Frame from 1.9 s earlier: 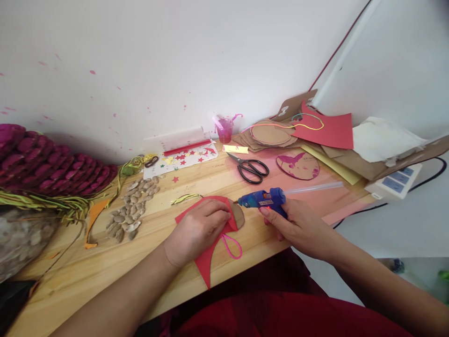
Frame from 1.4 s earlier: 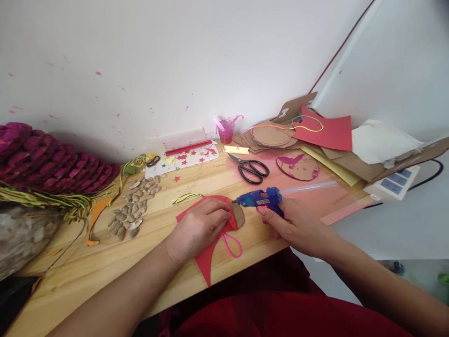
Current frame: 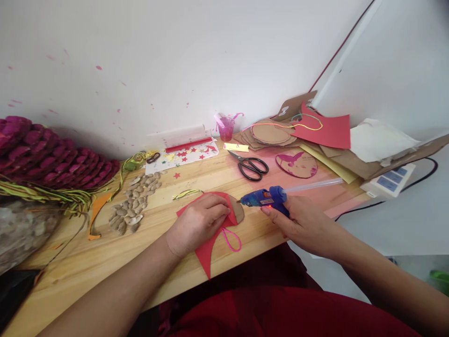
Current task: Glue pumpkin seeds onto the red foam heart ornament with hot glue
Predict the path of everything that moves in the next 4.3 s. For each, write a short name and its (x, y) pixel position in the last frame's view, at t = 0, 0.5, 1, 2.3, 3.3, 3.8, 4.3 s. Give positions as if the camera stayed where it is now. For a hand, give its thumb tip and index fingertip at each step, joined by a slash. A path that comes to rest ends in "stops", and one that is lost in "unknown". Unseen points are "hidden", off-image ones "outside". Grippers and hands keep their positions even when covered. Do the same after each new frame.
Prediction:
blue hot glue gun: (267, 198) (272, 203) (275, 211) (272, 211) (264, 203) (286, 194) (286, 193)
left hand: (228, 214)/(231, 217) (228, 213)/(230, 218) (228, 213)/(231, 217) (227, 214)/(230, 217) (228, 212)/(235, 210) (229, 216)/(235, 202) (237, 229)/(243, 209)
right hand: (264, 206)/(278, 219) (269, 212)/(283, 225) (272, 220)/(288, 236) (268, 219)/(282, 233) (264, 212)/(276, 224) (285, 193)/(280, 215) (286, 193)/(283, 210)

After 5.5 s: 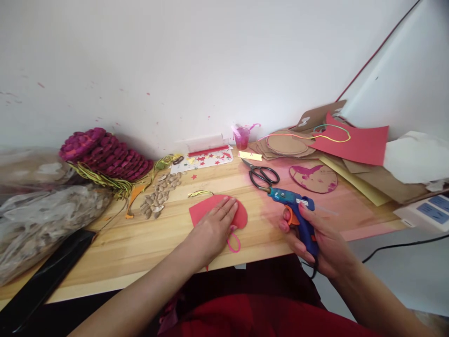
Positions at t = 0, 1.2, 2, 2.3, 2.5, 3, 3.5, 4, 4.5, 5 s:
blue hot glue gun: (295, 203) (322, 203) (319, 189) (316, 188) (326, 186) (338, 183) (329, 189) (318, 186) stops
left hand: (234, 225)/(241, 205) (229, 223)/(234, 201) (230, 227)/(236, 206) (230, 228)/(236, 207) (230, 228)/(238, 207) (230, 228)/(238, 207) (231, 229)/(238, 207) (231, 229)/(237, 208) (210, 234)/(217, 214) (210, 235)/(217, 215)
right hand: (297, 204)/(288, 218) (322, 209)/(303, 213) (336, 199)/(325, 183) (332, 196)/(323, 182) (340, 194)/(333, 180) (344, 192)/(343, 188) (347, 204)/(342, 186) (342, 197)/(328, 182) (279, 224)/(266, 202) (203, 237)/(215, 197)

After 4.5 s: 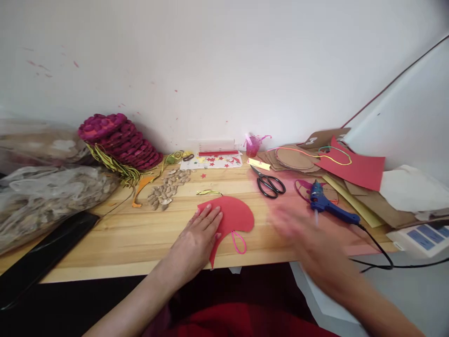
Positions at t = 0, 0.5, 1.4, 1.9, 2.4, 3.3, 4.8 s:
red foam and cardboard heart ornament with pink loop: (227, 215) (227, 215) (227, 215) (227, 215) (227, 215) (227, 215) (224, 225)
left hand: (217, 233)/(225, 215) (215, 235)/(223, 216) (209, 248)/(218, 234) (211, 253)/(218, 233) (206, 257)/(216, 240) (225, 221)/(231, 203) (219, 273)/(218, 225)
right hand: (287, 232)/(276, 209) (211, 235)/(224, 199) (205, 240)/(210, 208) (222, 242)/(236, 207) (200, 249)/(213, 205) (225, 259)/(197, 259) (235, 234)/(241, 202)

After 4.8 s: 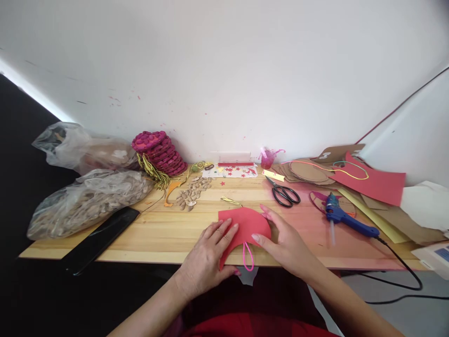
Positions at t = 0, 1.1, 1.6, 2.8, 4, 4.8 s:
red foam and cardboard heart ornament with pink loop: (243, 227) (139, 203) (138, 203) (215, 171) stops
small yellow-green string bundle: (231, 201) (231, 201) (188, 230) (223, 191) stops
left hand: (238, 271)/(238, 226) (147, 213)/(140, 198) (141, 209)/(134, 196) (213, 172)/(213, 166) stops
right hand: (254, 234)/(259, 207) (255, 243)/(260, 221) (174, 267)/(175, 232) (223, 216)/(220, 221) stops

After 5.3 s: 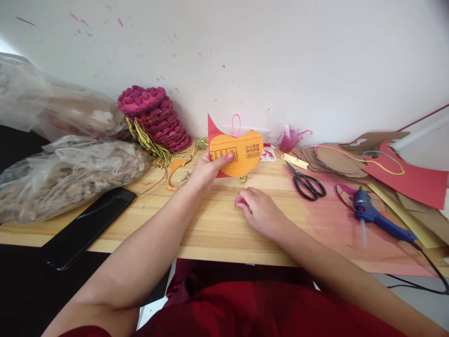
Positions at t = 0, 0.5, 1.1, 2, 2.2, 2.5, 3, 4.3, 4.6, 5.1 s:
red foam and cardboard heart ornament with pink loop: (235, 154) (235, 154) (235, 155) (240, 153) (240, 154) (236, 158) (242, 158) (246, 163) (252, 170) (234, 153)
left hand: (237, 156)/(233, 148) (237, 156)/(232, 149) (237, 157)/(233, 150) (240, 158)/(236, 148) (236, 159)/(233, 149) (232, 162)/(230, 150) (234, 164)/(231, 152) (243, 167)/(236, 155) (250, 175)/(245, 160) (232, 159)/(226, 145)
right hand: (239, 204)/(237, 208) (236, 206)/(236, 214) (233, 202)/(233, 208) (258, 161)/(254, 166) (276, 153)/(269, 167) (279, 156)/(276, 157) (265, 166)/(266, 167) (267, 164)/(262, 163) (282, 152)/(277, 158) (300, 178)/(299, 176)

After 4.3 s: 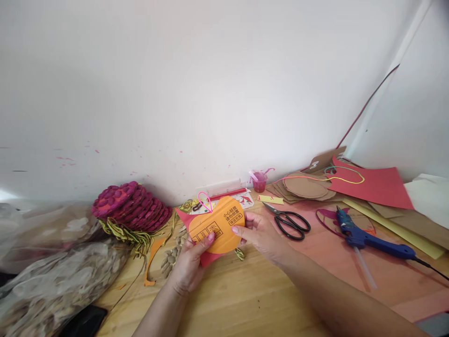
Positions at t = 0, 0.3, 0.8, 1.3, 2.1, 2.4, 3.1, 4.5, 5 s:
red foam and cardboard heart ornament with pink loop: (216, 227) (225, 234) (202, 221) (195, 221) (202, 216) (203, 217) (204, 218) (215, 233) (232, 268)
black-handled scissors: (287, 221) (287, 221) (279, 215) (267, 221) (242, 234) (243, 235) (247, 230) (227, 227) (230, 226)
left hand: (214, 234)/(209, 218) (222, 240)/(218, 221) (203, 227)/(197, 212) (200, 226)/(194, 210) (203, 226)/(196, 212) (205, 227)/(196, 213) (206, 227)/(198, 214) (213, 229)/(213, 219) (230, 250)/(230, 237)
right hand: (231, 226)/(230, 222) (241, 210)/(243, 213) (277, 219)/(275, 217) unknown

